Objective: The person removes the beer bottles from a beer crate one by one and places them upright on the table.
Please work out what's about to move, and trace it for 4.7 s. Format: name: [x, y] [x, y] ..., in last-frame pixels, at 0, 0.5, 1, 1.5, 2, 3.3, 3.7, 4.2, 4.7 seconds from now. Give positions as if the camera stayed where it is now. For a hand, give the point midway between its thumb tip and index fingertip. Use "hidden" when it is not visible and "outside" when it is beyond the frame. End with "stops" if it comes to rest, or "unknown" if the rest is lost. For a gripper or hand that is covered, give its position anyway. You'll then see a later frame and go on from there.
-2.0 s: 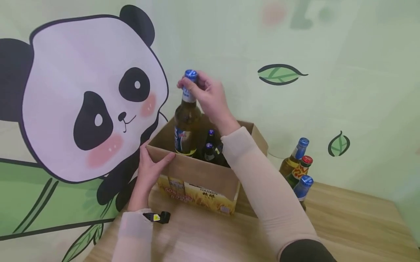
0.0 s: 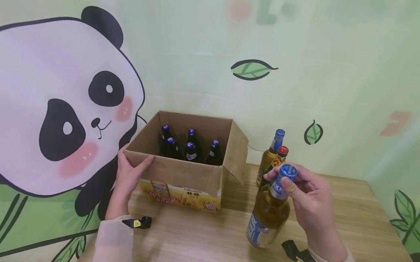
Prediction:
golden beer bottle with blue cap: [270, 208] [270, 218] [272, 224] stops
right hand: [270, 171] [269, 185] [269, 191] [268, 192] [269, 192] [278, 188] [269, 166] [219, 161] [213, 151]

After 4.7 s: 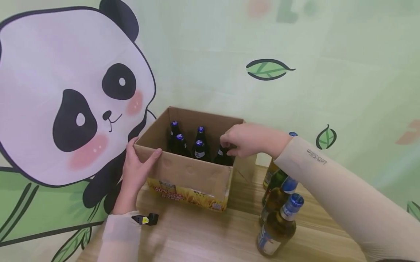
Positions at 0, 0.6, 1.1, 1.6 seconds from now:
dark beer bottle with purple cap: [223, 155] [222, 155] [223, 157] [221, 146]
right hand: [223, 151] [217, 145] [219, 148] [219, 133]

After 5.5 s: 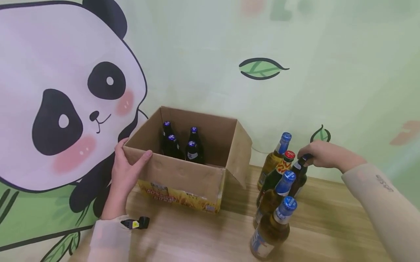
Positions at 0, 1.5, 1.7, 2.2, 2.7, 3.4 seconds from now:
right hand: [292, 160] [292, 158] [294, 157] [295, 153] [295, 147] [220, 135]

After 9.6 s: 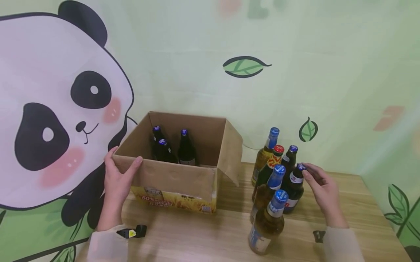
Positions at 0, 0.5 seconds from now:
right hand: [294, 165] [288, 126]

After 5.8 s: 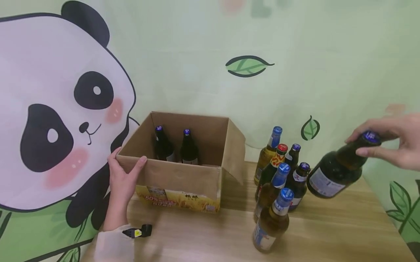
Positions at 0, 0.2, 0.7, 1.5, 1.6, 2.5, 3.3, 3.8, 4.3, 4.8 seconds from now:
dark beer bottle with purple cap: [338, 169] [326, 196] [307, 214] [301, 211] stops
right hand: [339, 146] [322, 176] [302, 195] [294, 189] [294, 189] [296, 186] [300, 180] [300, 170] [278, 138] [195, 102]

